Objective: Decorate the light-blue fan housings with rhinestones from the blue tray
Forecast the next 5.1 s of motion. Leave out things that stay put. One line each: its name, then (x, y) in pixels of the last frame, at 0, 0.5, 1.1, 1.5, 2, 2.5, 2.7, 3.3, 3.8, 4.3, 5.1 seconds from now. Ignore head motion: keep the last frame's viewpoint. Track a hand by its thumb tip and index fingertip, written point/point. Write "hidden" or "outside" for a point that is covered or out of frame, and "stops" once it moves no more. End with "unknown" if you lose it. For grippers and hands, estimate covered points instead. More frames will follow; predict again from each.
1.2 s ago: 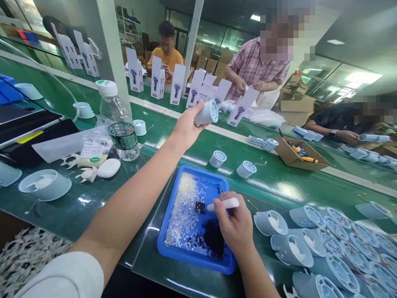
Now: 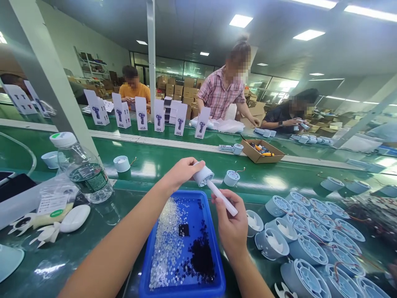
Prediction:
white rhinestone picker pen: (222, 198) (207, 197) (213, 191) (205, 195) (204, 207) (204, 211) (203, 211) (203, 211) (203, 214) (202, 213) (222, 197)
light-blue fan housing: (203, 174) (212, 174) (219, 164) (203, 154) (178, 171) (175, 180) stops
light-blue fan housing: (122, 163) (122, 163) (122, 163) (122, 163) (122, 163) (144, 166) (150, 167) (151, 166) (153, 158) (148, 156) (187, 175)
left hand: (207, 160)/(198, 169) (204, 153)/(196, 172) (221, 168)/(210, 167) (203, 174)/(199, 161) (181, 179)/(187, 166) (159, 162)/(157, 161) (158, 172)/(156, 165) (159, 167)/(162, 159) (165, 144)/(165, 145) (163, 139)/(165, 141) (199, 160)/(198, 167)
right hand: (219, 199)/(221, 194) (206, 201)/(197, 203) (213, 197)/(203, 196) (206, 201)/(197, 199) (202, 207)/(205, 206) (199, 209)/(201, 214) (198, 208)/(200, 212) (197, 209)/(199, 211) (198, 210)/(201, 216) (196, 211)/(200, 216) (219, 199)/(222, 193)

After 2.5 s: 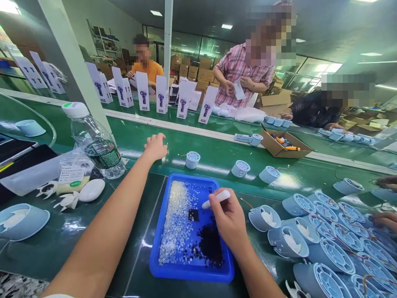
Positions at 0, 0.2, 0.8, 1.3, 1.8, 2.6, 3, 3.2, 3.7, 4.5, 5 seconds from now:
white rhinestone picker pen: (216, 199) (215, 198) (215, 198) (215, 201) (214, 200) (238, 186) (238, 185) (238, 186) (218, 184) (216, 201) (210, 225)
light-blue fan housing: (153, 146) (162, 148) (165, 146) (173, 133) (168, 129) (217, 155) (229, 154) (231, 153) (235, 151) (190, 152) (186, 166)
left hand: (170, 144)/(168, 143) (168, 154)/(166, 147) (170, 149)/(173, 141) (179, 123)/(178, 126) (177, 118)/(179, 121) (215, 144)/(213, 152) (220, 150)/(217, 154) (220, 150)/(216, 155) (213, 142)/(207, 160) (189, 159)/(186, 147) (168, 146)/(159, 140)
right hand: (211, 196)/(212, 201) (210, 195)/(211, 199) (209, 195)/(210, 198) (209, 196)/(212, 203) (208, 197)/(211, 202) (236, 188)/(238, 182) (237, 185)/(237, 181) (236, 185)/(237, 182) (218, 189)/(210, 189) (212, 198)/(211, 199) (202, 217)/(207, 229)

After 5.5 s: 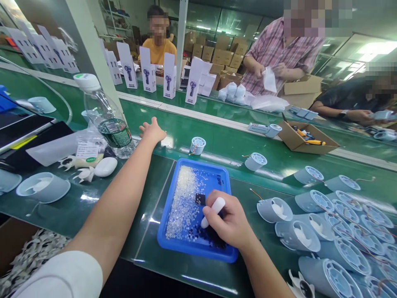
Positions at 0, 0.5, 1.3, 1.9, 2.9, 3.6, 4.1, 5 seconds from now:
white rhinestone picker pen: (213, 212) (215, 211) (220, 200) (224, 196) (256, 173) (233, 173) (233, 172) (210, 214)
light-blue fan housing: (151, 121) (166, 125) (168, 126) (179, 121) (237, 139) (236, 147) (226, 135) (211, 149)
left hand: (167, 135)/(155, 121) (172, 131)/(166, 119) (178, 127)/(173, 115) (192, 115)/(184, 114) (236, 131)/(227, 137) (233, 130)/(220, 144) (240, 137)/(221, 129) (195, 131)/(192, 122)
right hand: (205, 206)/(212, 217) (208, 203)/(213, 214) (214, 194)/(217, 205) (216, 187)/(218, 198) (257, 175)/(252, 166) (237, 177)/(222, 170) (234, 177)/(231, 172) (200, 208)/(211, 217)

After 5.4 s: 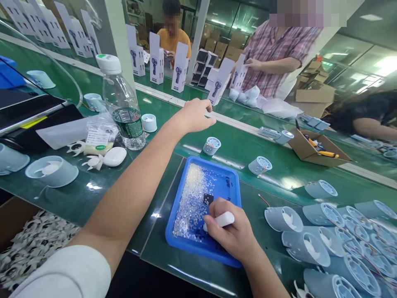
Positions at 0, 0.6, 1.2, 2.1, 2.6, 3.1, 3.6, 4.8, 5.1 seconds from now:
white rhinestone picker pen: (220, 221) (223, 218) (240, 207) (255, 181) (257, 175) (258, 176) hidden (231, 215) (228, 219)
light-blue fan housing: (149, 123) (149, 123) (149, 123) (195, 122) (238, 141) (239, 148) (245, 150) (232, 152) (232, 152)
left hand: (212, 123)/(211, 114) (212, 122)/(206, 121) (210, 123)/(205, 123) (200, 122)/(192, 118) (251, 132)/(239, 137) (256, 142)/(242, 141) (259, 127)/(240, 143) (209, 145)/(210, 126) (205, 125)/(203, 109)
right hand: (208, 215)/(219, 225) (212, 211)/(224, 223) (230, 197)/(238, 210) (259, 175)/(254, 177) (262, 174)/(254, 169) (262, 175)/(253, 170) unknown

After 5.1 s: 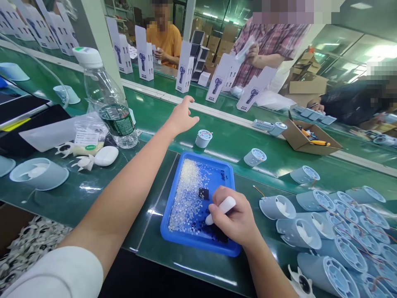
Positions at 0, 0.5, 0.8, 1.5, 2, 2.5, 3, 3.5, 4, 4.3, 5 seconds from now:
white rhinestone picker pen: (220, 210) (221, 211) (219, 212) (223, 207) (234, 187) (225, 181) (220, 178) (260, 165) (259, 163) (242, 157) (250, 164)
light-blue fan housing: (131, 117) (131, 117) (131, 117) (131, 117) (131, 117) (163, 109) (199, 101) (260, 115) (280, 117) (309, 105) (296, 124)
left hand: (197, 120)/(194, 103) (195, 117)/(195, 110) (195, 118)/(195, 112) (192, 120)/(192, 117) (168, 121)/(163, 114) (161, 128)/(157, 117) (199, 99)/(197, 104) (236, 117)/(227, 126) (244, 120)/(229, 128) (248, 120)/(236, 128) (266, 133)/(243, 134)
right hand: (211, 204)/(221, 215) (211, 203)/(221, 215) (209, 205)/(220, 217) (216, 199)/(223, 210) (228, 176)/(234, 188) (218, 173)/(225, 186) (212, 172)/(218, 186) (261, 162)/(259, 159) (262, 161)/(256, 156) (246, 163)/(235, 158) (254, 166)/(237, 166)

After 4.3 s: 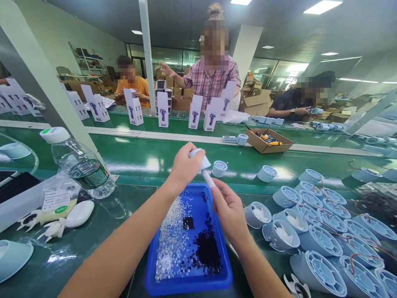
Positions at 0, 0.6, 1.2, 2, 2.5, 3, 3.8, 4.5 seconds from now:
white rhinestone picker pen: (210, 182) (217, 187) (204, 237) (199, 249) (196, 252) (197, 250) (201, 213) (217, 186)
light-blue fan housing: (201, 160) (209, 166) (179, 168) (177, 179) stops
light-blue fan housing: (50, 170) (50, 170) (50, 170) (50, 170) (50, 170) (50, 170) (101, 166) (184, 160)
left hand: (204, 152)/(196, 161) (220, 159)/(205, 162) (184, 173)/(185, 163) (179, 162)/(177, 159) (167, 162)/(164, 159) (147, 170)/(142, 163) (135, 164)/(133, 156) (188, 147)/(187, 154)
right hand: (212, 188)/(206, 184) (219, 188)/(209, 191) (196, 227)/(208, 235) (190, 242)/(204, 250) (187, 243)/(201, 254) (186, 239)/(198, 252) (192, 203)/(203, 215) (220, 188)/(215, 182)

